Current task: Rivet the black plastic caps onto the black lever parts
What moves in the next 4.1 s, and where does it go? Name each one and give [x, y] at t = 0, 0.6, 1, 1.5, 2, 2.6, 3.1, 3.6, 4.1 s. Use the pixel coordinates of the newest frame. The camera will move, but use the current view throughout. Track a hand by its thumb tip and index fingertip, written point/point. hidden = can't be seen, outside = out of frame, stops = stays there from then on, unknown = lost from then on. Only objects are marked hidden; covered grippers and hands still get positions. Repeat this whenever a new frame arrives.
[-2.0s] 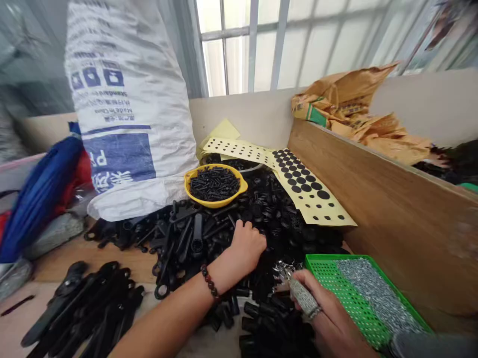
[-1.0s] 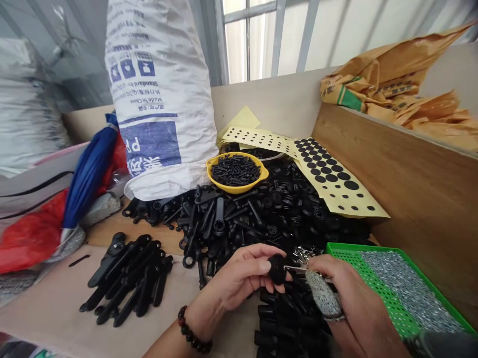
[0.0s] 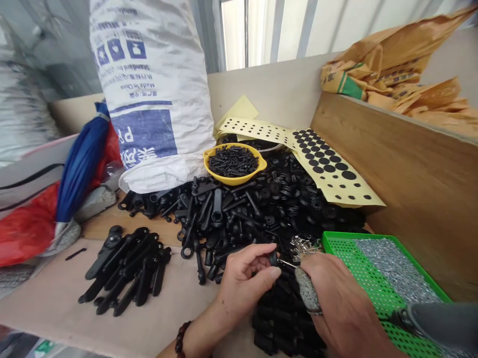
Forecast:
black round plastic cap: [273, 261] [272, 263] [261, 269] [277, 292] [284, 297] [274, 343] outside outside outside
small metal clip: [288, 264] [269, 266] [256, 268] [268, 285] [273, 298] [260, 346] outside outside outside
left hand: [282, 272]/[278, 250] [269, 268]/[279, 255] [265, 268]/[268, 256] [279, 292]/[288, 272] [282, 302]/[288, 282] outside/[274, 328] outside/[267, 353] outside outside
right hand: [312, 285]/[295, 275] [293, 279]/[277, 276] [306, 292]/[284, 280] [307, 302]/[279, 286] [308, 312]/[284, 285] outside/[277, 331] outside/[278, 352] outside outside

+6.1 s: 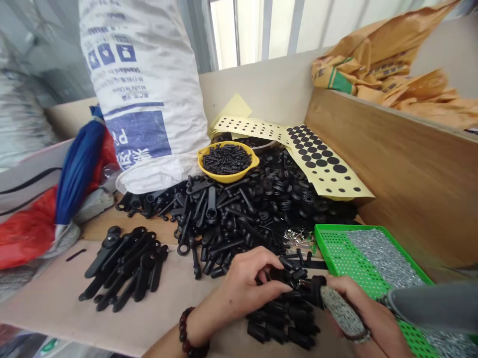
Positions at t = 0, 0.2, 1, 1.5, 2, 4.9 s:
black round plastic cap: [317, 290] [313, 288] [311, 286] [305, 284] [307, 289] hidden
black cylindrical plastic shaft: [284, 277] [284, 282] [291, 284] [294, 282] [292, 285] hidden
left hand: [290, 290]/[282, 275] [294, 293]/[285, 281] [298, 289]/[300, 283] [290, 288]/[298, 286] [293, 294]/[296, 283] [267, 227]/[261, 205]
right hand: [326, 300]/[322, 308] [318, 297]/[318, 308] [311, 281]/[304, 300] [305, 277]/[297, 297] [304, 281]/[295, 306] unknown

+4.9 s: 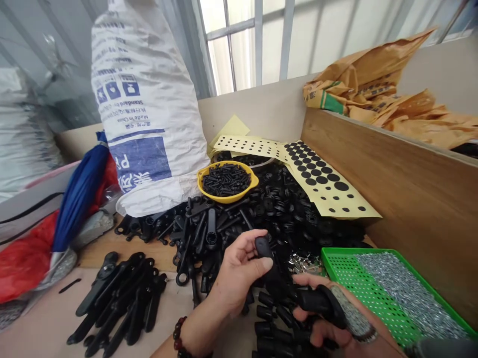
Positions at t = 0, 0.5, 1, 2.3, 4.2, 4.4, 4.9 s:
black round plastic cap: hidden [341, 306] [326, 308] [314, 306] hidden hidden hidden
black cylindrical plastic shaft: hidden [318, 302] [309, 301] [307, 304] hidden hidden hidden
black plastic lever: [270, 265] [288, 287] [289, 301] [294, 317] [328, 279] [334, 280] [334, 285]
gray electric driver: [448, 352] [448, 352] [448, 352] [448, 352] outside outside [428, 224]
left hand: [272, 260]/[264, 233] [287, 290]/[285, 284] [305, 324]/[299, 286] [304, 330]/[310, 300] [341, 274]/[344, 278] [346, 277]/[346, 282] [344, 282]/[347, 289]

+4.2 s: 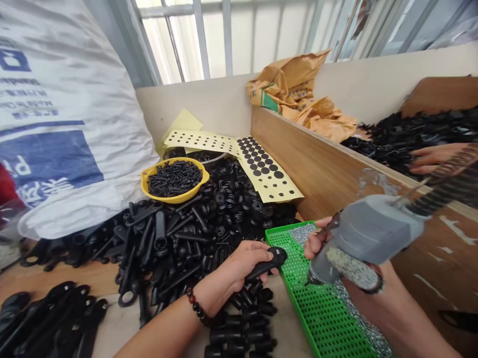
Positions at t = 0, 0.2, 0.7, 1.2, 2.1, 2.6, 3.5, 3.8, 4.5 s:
black plastic lever: [267, 264] [271, 262] [272, 265] [273, 264] [272, 262] [273, 262] stops
gray electric driver: [366, 234] [349, 212] [325, 204] [320, 208] [368, 239] [363, 238] [335, 209] [329, 212] [354, 229]
left hand: [275, 257]/[279, 259] [279, 258]/[280, 262] [278, 263]/[282, 268] [279, 265]/[281, 269] [279, 262]/[280, 268] [278, 262]/[280, 269] [278, 269]/[278, 273] [278, 269]/[281, 273] [282, 275]/[281, 275]
right hand: [332, 235]/[318, 227] [310, 219]/[306, 212] [290, 206]/[289, 203] [284, 208]/[287, 206] [351, 219]/[324, 217] [333, 227]/[310, 225] [299, 210]/[288, 208] [289, 216]/[286, 210] [331, 209]/[311, 208]

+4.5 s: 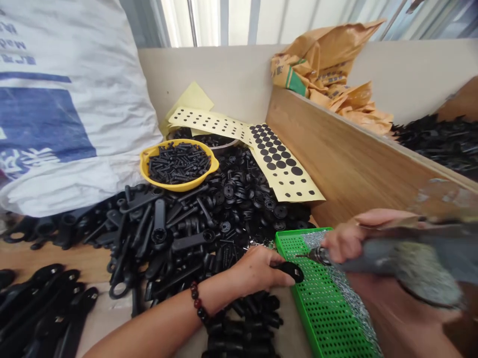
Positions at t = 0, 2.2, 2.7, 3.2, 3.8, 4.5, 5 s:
black plastic lever: [288, 270] outside outside stops
gray electric driver: [415, 255] hidden hidden hidden hidden [369, 293] [369, 293]
left hand: [293, 284]/[289, 283] [3, 316]/outside [31, 299]/[40, 278] [194, 270]/[195, 263] [193, 250]/[202, 249] [188, 253]/[200, 244] [197, 261]/[206, 257]

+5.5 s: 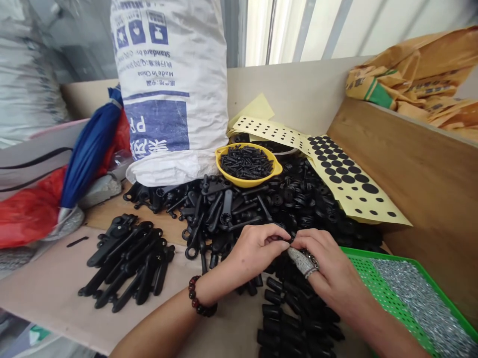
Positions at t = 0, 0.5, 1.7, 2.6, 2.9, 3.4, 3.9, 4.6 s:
small metal clip: hidden hidden [305, 242] [303, 239] [302, 238] [310, 234] [316, 233] [304, 250]
left hand: [283, 244]/[292, 245] [267, 263]/[265, 275] [302, 249]/[306, 245] [309, 244]/[308, 250] [292, 239]/[302, 242] [295, 228]/[300, 228] [293, 246]/[303, 252] [299, 252]/[296, 244]
right hand: [312, 260]/[293, 253] [332, 266]/[319, 263] [332, 260]/[314, 254] [324, 264]/[303, 255] [331, 262]/[314, 248] [336, 250]/[325, 249] [339, 249]/[327, 244] [335, 266]/[316, 261]

